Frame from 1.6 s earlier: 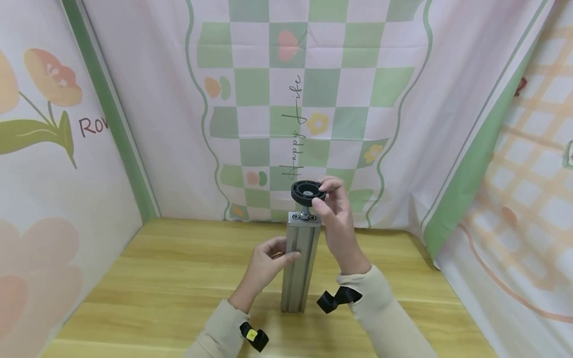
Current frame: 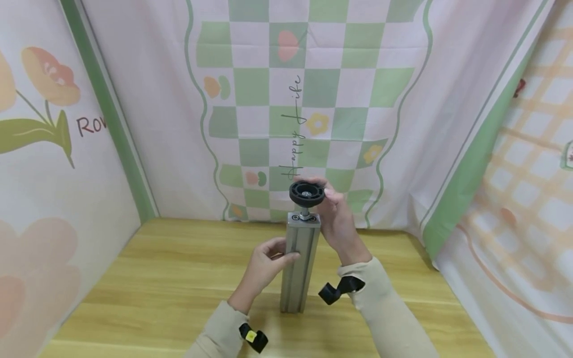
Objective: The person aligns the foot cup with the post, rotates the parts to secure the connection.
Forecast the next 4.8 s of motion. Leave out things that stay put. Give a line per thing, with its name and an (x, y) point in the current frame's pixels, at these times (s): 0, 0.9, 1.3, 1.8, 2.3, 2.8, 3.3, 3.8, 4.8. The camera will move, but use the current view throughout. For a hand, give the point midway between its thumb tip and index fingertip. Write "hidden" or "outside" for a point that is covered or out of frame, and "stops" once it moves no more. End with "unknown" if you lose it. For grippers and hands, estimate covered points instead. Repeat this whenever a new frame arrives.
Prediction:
right hand: (328, 185) (317, 201) (332, 180) (324, 181) (328, 192) (318, 200) (325, 185) (325, 181) (323, 202)

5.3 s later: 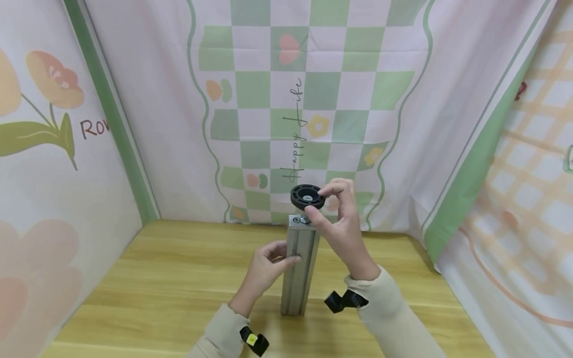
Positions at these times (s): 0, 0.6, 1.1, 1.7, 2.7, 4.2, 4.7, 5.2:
silver aluminum post: (300, 266) (301, 265) (300, 266) (300, 266) (300, 258) (275, 269) (266, 283) (264, 297)
black foot cup with threaded stem: (307, 199) (308, 199) (308, 197) (307, 199) (307, 199) (352, 243) (346, 277) (342, 300)
left hand: (310, 252) (310, 252) (310, 252) (310, 251) (316, 269) (279, 272) (273, 284) (273, 296)
right hand: (325, 199) (325, 186) (326, 197) (326, 197) (329, 201) (371, 245) (360, 276) (355, 298)

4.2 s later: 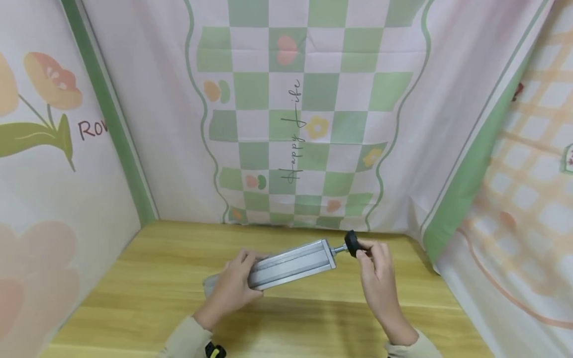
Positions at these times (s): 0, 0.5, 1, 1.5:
silver aluminum post: (273, 271) (264, 285) (262, 300) (263, 305)
black foot cup with threaded stem: (350, 245) (345, 279) (341, 302) (342, 314)
left hand: (277, 274) (271, 287) (271, 299) (272, 305)
right hand: (369, 247) (359, 278) (354, 301) (357, 312)

